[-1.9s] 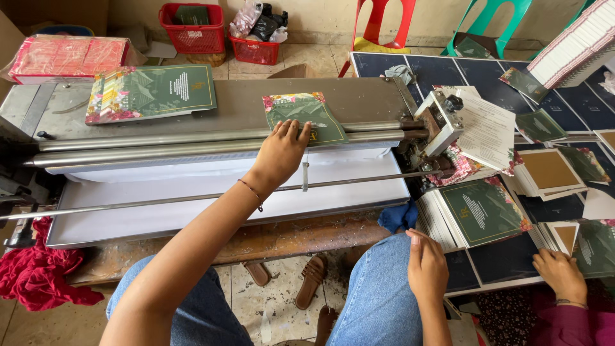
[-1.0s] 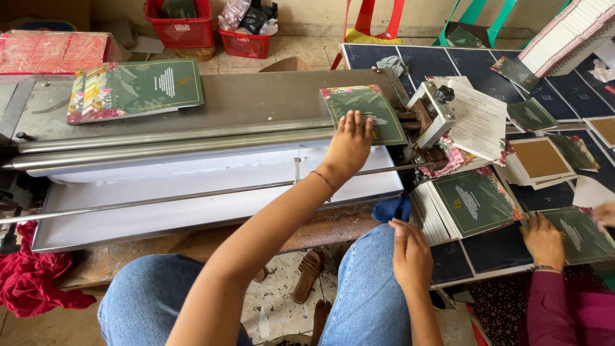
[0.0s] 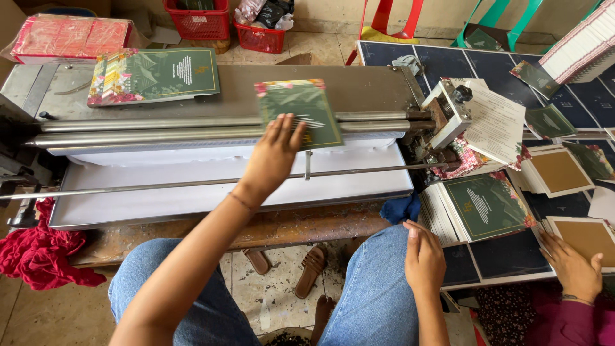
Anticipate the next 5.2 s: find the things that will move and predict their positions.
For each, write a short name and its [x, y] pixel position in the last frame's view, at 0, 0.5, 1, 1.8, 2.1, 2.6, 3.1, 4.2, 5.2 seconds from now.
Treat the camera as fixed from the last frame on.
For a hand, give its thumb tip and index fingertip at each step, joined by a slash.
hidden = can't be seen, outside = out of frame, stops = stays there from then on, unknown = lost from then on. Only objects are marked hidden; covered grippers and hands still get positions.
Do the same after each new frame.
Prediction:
green floral invitation sheet: [298, 113] [314, 111] [285, 113] [336, 110] [278, 111] [355, 114] [327, 121] [295, 85] [309, 163]
left hand: [295, 149]/[308, 124] [318, 136]/[334, 104] [286, 148]/[298, 123] [338, 132]/[354, 107] [276, 137]/[290, 114] [360, 137]/[374, 113] [328, 147]/[341, 126] [326, 90]/[293, 114] [223, 74]/[184, 59]
right hand: [416, 238]/[405, 230] [415, 237]/[405, 229] [420, 237]/[410, 230] [419, 237]/[410, 230] [421, 238]/[411, 230] [415, 236]/[406, 228] [418, 239]/[410, 231] [411, 235]/[407, 225] [334, 191]/[317, 176]

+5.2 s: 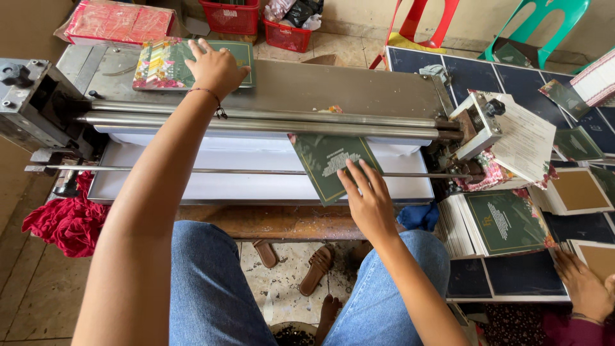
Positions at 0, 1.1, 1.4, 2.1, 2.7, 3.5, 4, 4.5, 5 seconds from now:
green floral invitation sheet: [333, 161] [408, 242] [411, 247] [387, 258] [366, 253] hidden hidden hidden hidden
green floral invitation sheet: [208, 64] [313, 80] [324, 90] [331, 133] [328, 179] [381, 245] [408, 259] outside [580, 161]
left hand: [260, 68]/[224, 51] [320, 99]/[323, 104] [329, 94]/[318, 100] [346, 177]/[349, 154] [345, 229]/[348, 203] [343, 231]/[347, 193] [355, 226]/[337, 180] [284, 87]/[253, 46] [267, 87]/[235, 69]
right hand: [355, 191]/[340, 175] [441, 281]/[433, 259] [444, 285]/[438, 266] [416, 291]/[419, 275] [382, 276]/[371, 278] [435, 283]/[426, 252] [461, 291]/[459, 263] outside [501, 252]/[513, 238]

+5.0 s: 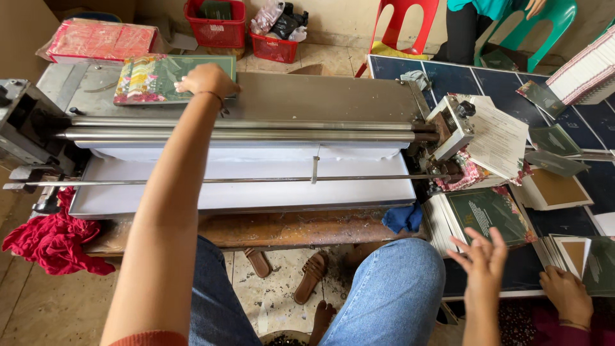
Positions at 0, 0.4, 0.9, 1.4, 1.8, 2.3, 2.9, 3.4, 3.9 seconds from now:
green floral invitation sheet: [192, 77] [237, 57] [290, 88] [297, 119] [302, 149] [298, 183] [378, 198] [410, 233] [399, 247]
green floral invitation sheet: hidden [188, 79] [188, 79] [188, 79] [188, 79] [187, 76] [276, 72] [309, 99] [312, 130]
left hand: [247, 97]/[215, 80] [249, 67]/[251, 76] [302, 96]/[298, 92] [294, 103]/[289, 92] [250, 85]/[236, 78] [244, 90]/[199, 74] [287, 89]/[282, 102] [325, 114]/[314, 97] [331, 186]/[334, 158]
right hand: [480, 248]/[492, 234] [428, 249]/[437, 235] [431, 246]/[432, 234] [339, 198]/[343, 179] [324, 189]/[317, 173] [326, 219]/[315, 210] [412, 251]/[409, 236] [432, 272]/[434, 250] [423, 283]/[424, 261]

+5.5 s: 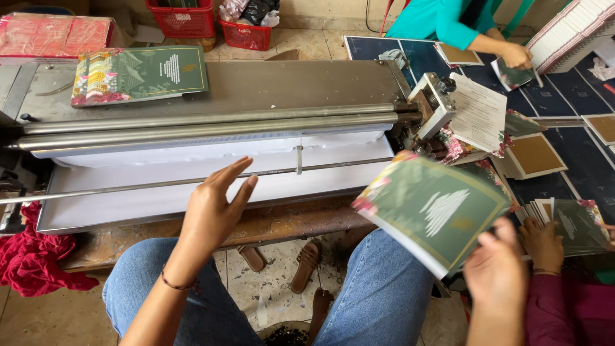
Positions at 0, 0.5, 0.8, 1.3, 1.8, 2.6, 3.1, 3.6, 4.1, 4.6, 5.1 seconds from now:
green floral invitation sheet: [432, 211] [562, 110] [527, 152] [527, 152] hidden hidden hidden hidden hidden hidden hidden
green floral invitation sheet: [160, 72] [160, 72] [157, 70] [164, 41] [267, 70] [292, 121] [300, 159] [357, 161] [411, 203] [393, 220] [373, 231]
green floral invitation sheet: hidden hidden hidden hidden [152, 69] [152, 69] [148, 70] [151, 58] [237, 67] [274, 89] [285, 124]
left hand: [255, 186]/[253, 165] [207, 101]/[187, 82] [215, 76]/[176, 66] [185, 43]/[180, 50] [298, 88]/[276, 97] [240, 63]/[213, 62] [193, 66]/[163, 61] [188, 59]/[188, 64] [264, 92]/[263, 100] [294, 96]/[281, 112] [313, 175]/[309, 150]
right hand: [486, 243]/[491, 222] [587, 144]/[572, 135] [480, 194]/[489, 186] [420, 215]/[430, 200] [415, 215]/[423, 201] [312, 175]/[313, 154] [331, 191]/[312, 180] [399, 209]/[397, 193] [441, 252]/[441, 228] [422, 258]/[421, 231] [401, 261]/[400, 234]

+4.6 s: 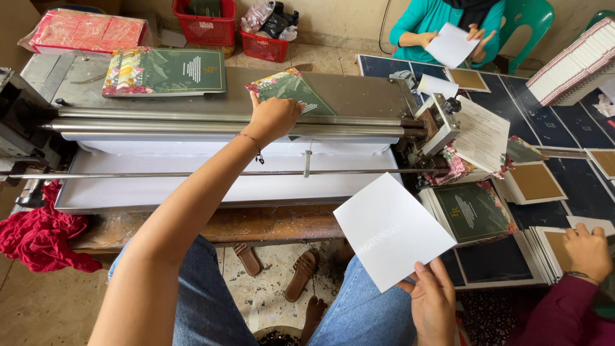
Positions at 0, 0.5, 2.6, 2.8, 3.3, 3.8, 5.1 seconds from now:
green floral invitation sheet: [394, 232] [374, 241] hidden hidden hidden hidden hidden
green floral invitation sheet: [291, 98] [299, 131] [572, 121] [544, 161] [538, 151] stops
green floral invitation sheet: [182, 71] [182, 71] [182, 71] [182, 71] [185, 74] [250, 67] [307, 156]
left hand: [308, 106]/[295, 121] [320, 182]/[318, 158] [273, 188]/[268, 163] [258, 132]/[239, 101] [237, 90]/[202, 72] [265, 85]/[265, 93] [191, 93]/[177, 79]
right hand: [420, 271]/[421, 246] [399, 272]/[400, 247] [614, 178]/[600, 176] [544, 201]/[531, 197] [432, 232]/[409, 248] [420, 227]/[400, 235] [331, 185]/[322, 181]

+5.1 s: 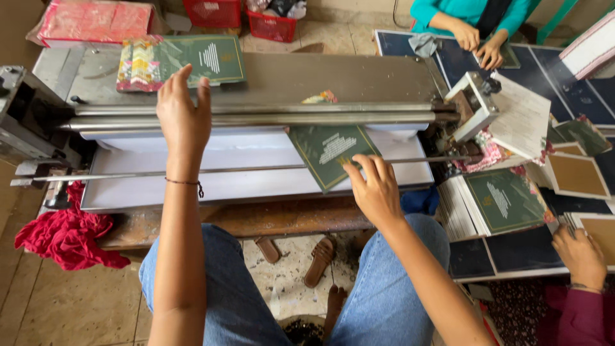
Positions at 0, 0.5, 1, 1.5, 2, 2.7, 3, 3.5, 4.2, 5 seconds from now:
green floral invitation sheet: [332, 146] [344, 160] [434, 161] [445, 167] [445, 185] [401, 239] [393, 230] [454, 232] hidden hidden
green floral invitation sheet: [199, 61] [198, 56] [185, 35] [291, 66] [318, 93] [331, 149] [338, 165] [409, 204] [399, 211] [394, 209]
left hand: [207, 82]/[191, 67] [263, 69]/[214, 49] [213, 27]/[215, 50] [302, 85]/[297, 82] [326, 112]/[320, 94] [334, 185]/[348, 166] [345, 205]/[355, 199] [421, 270]/[433, 225] [377, 185]/[380, 147] [379, 174]/[379, 125]
right hand: [356, 175]/[347, 171] [395, 196]/[386, 181] [444, 211]/[451, 192] [456, 213]/[463, 195] [467, 238]/[473, 220] [425, 272]/[425, 246] [398, 259]/[389, 250] [414, 264]/[424, 235] [428, 271]/[444, 232] [436, 266]/[440, 228]

